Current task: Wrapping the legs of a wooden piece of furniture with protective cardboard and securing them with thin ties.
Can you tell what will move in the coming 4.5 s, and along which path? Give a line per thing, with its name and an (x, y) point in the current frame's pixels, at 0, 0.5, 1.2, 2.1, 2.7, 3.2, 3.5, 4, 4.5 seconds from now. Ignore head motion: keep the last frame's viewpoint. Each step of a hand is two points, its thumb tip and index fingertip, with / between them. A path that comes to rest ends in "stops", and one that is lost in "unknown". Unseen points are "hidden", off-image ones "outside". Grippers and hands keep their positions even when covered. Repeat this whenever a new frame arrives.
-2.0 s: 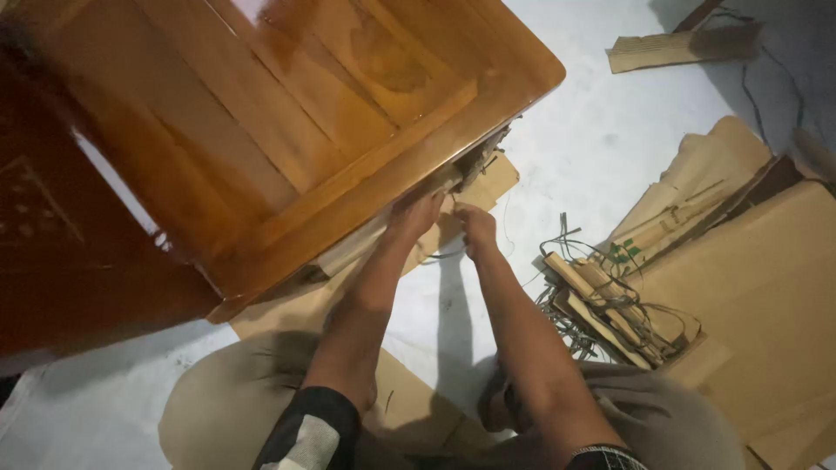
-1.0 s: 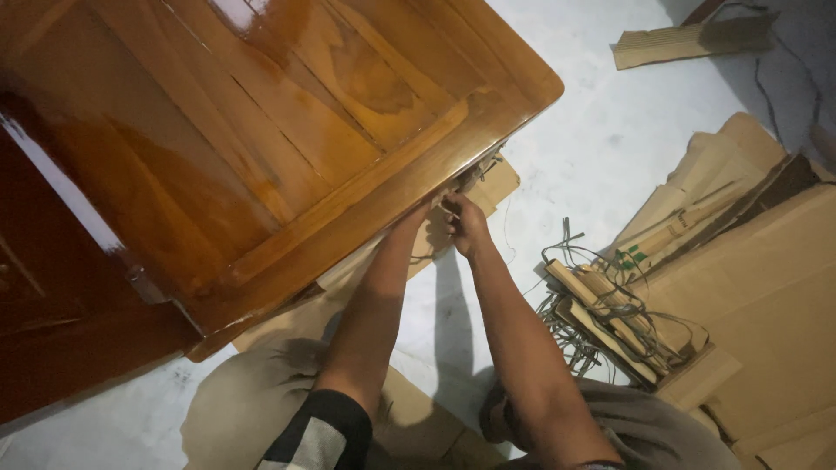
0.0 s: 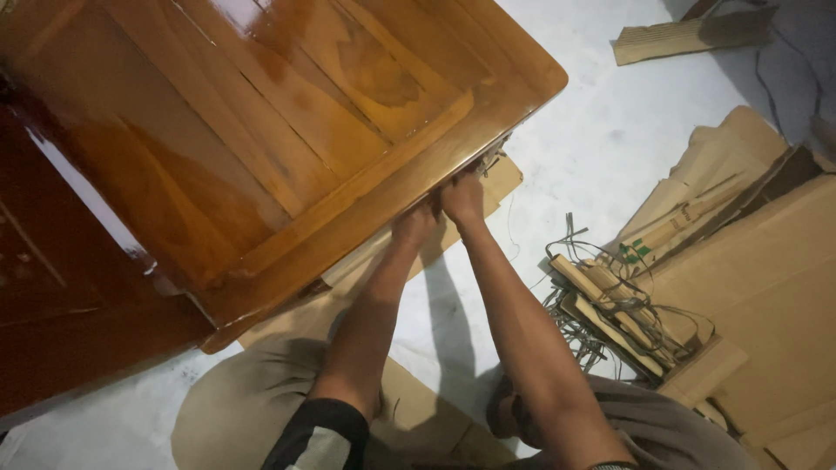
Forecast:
thin dark tie: (441, 193) (448, 198) (448, 198) (459, 192) stops
left hand: (431, 205)/(427, 208) (436, 208)/(434, 200) (433, 208)/(434, 195) (447, 193)/(451, 188) (430, 189)/(433, 172) (438, 201)/(448, 192) (443, 202)/(446, 196) (434, 204)/(441, 200) (436, 198)/(439, 195)
right hand: (449, 183)/(445, 184) (460, 171)/(448, 178) (454, 198)/(454, 188) (467, 201)/(465, 192) (461, 203)/(462, 200) (462, 201)/(459, 197) (465, 201)/(461, 198) (460, 196)/(471, 196) (456, 201)/(456, 197)

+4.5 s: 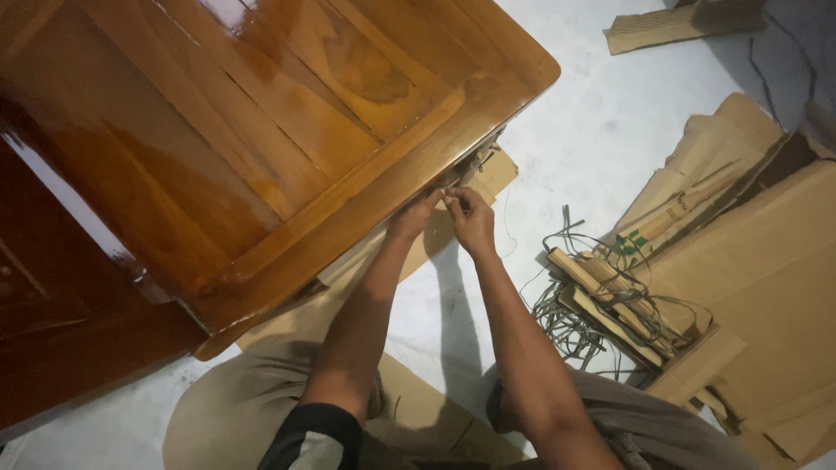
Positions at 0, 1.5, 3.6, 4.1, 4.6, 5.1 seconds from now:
left hand: (430, 195)/(433, 192) (386, 179)/(418, 169) (439, 191)/(440, 186) (426, 201)/(432, 193) stops

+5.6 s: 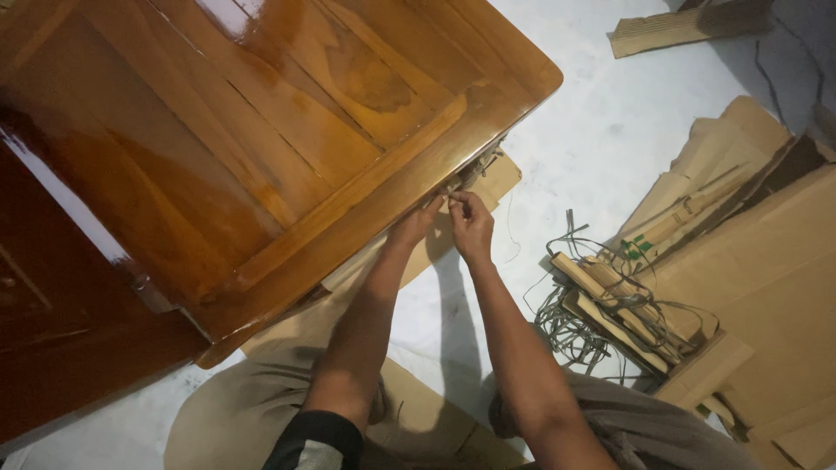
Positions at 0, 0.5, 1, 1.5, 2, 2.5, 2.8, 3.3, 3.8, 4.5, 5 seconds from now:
thin dark tie: hidden hidden hidden hidden hidden hidden hidden hidden (561, 301) (511, 293) (463, 305)
left hand: (420, 210)/(425, 197) (431, 204)/(435, 199) (427, 204)/(429, 195) (430, 198)/(429, 197) (432, 198)/(436, 190) (450, 235)/(456, 211) (477, 292)/(478, 286) (499, 333)/(503, 328) (497, 337)/(500, 330) (484, 292)/(485, 295) (471, 290)/(477, 286)
right hand: (452, 202)/(451, 196) (450, 203)/(450, 193) (451, 208)/(452, 202) (453, 212)/(456, 210) (462, 217)/(461, 217) (473, 247)/(472, 246) (491, 278)/(491, 277) (569, 313)/(567, 307) (547, 315)/(545, 305) (490, 315)/(488, 304) (470, 353)/(463, 348)

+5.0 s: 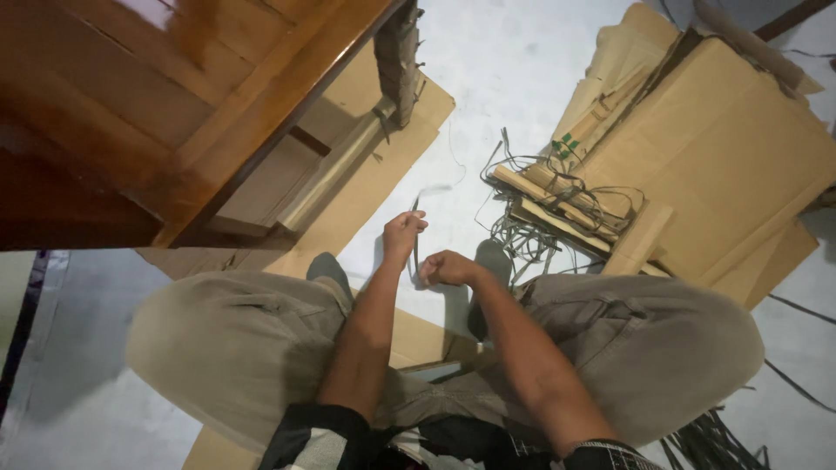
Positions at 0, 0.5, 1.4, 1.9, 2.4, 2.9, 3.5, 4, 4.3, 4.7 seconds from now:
thin dark tie: (415, 235) (409, 220) (364, 208) (349, 220) (362, 210) (339, 178) (323, 167) (334, 164) stops
left hand: (419, 218)/(425, 215) (414, 233)/(417, 234) (329, 172)/(312, 155) (326, 175)/(321, 178) (330, 179)/(328, 169) (326, 175)/(325, 170) (323, 187)/(323, 172) (328, 170)/(326, 166) stops
right hand: (430, 278)/(423, 275) (410, 210)/(410, 206) (354, 181)/(350, 177) (335, 180)/(333, 175) (340, 178)/(340, 176) (336, 177)/(336, 180) (322, 165)/(331, 160) (353, 165)/(347, 162) (339, 170)/(332, 162) (337, 178)/(335, 173)

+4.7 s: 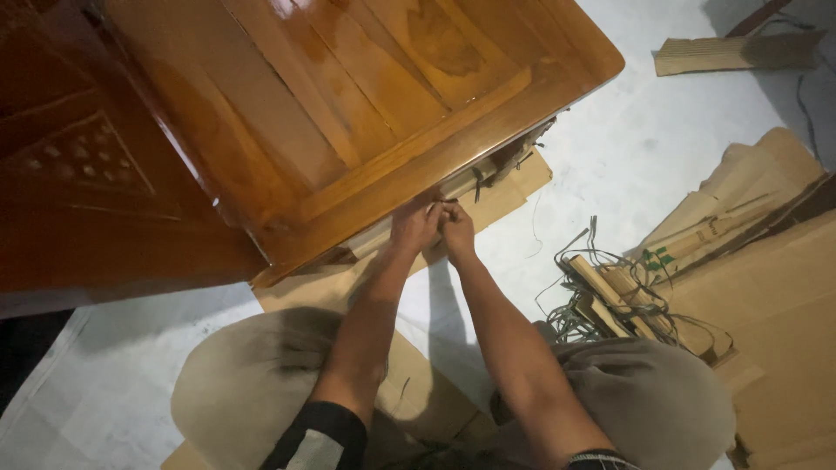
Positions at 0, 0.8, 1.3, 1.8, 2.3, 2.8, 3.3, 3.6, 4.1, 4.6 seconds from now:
left hand: (441, 206)/(436, 199) (448, 202)/(451, 202) (449, 203)/(450, 204) (445, 205)/(449, 203) (441, 207)/(446, 202) (438, 218)/(444, 203) (439, 218)/(437, 213) (437, 203)/(434, 200) (432, 200)/(422, 195) (422, 199)/(421, 194)
right hand: (439, 212)/(438, 205) (455, 225)/(451, 218) (447, 219)/(447, 212) (454, 209)/(458, 209) (449, 212)/(450, 208) (449, 211)/(445, 213) (452, 212)/(449, 214) (454, 210)/(454, 207) (456, 212)/(456, 210) (455, 214)/(453, 214)

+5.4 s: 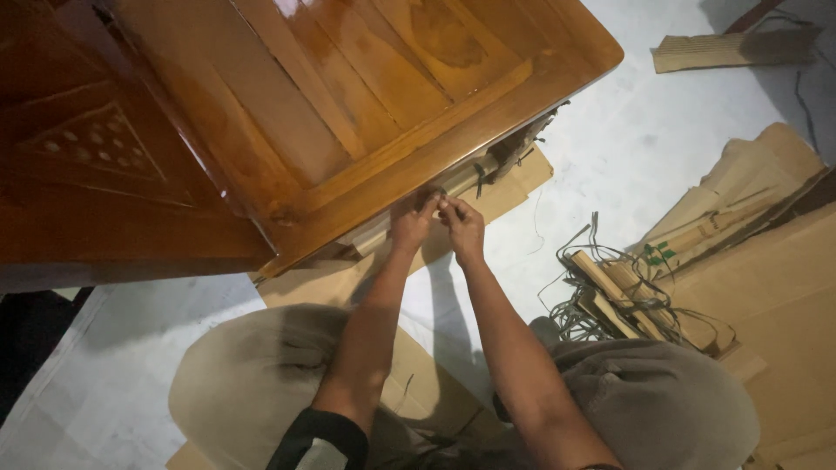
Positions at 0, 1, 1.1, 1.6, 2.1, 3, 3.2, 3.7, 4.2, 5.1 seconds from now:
left hand: (435, 199)/(433, 209) (443, 194)/(434, 203) (442, 200)/(433, 193) (437, 197)/(429, 219) (435, 206)/(438, 199) (429, 198)/(425, 189) (428, 197)/(423, 189) (438, 198)/(427, 181) (436, 192)/(436, 189) (486, 258)/(493, 241)
right hand: (441, 203)/(442, 198) (448, 205)/(446, 199) (446, 206)/(445, 200) (444, 207)/(441, 202) (446, 205)/(444, 201) (450, 208)/(450, 203) (453, 209)/(453, 206) (455, 208)/(458, 209) (460, 204)/(461, 208) (523, 270)/(522, 269)

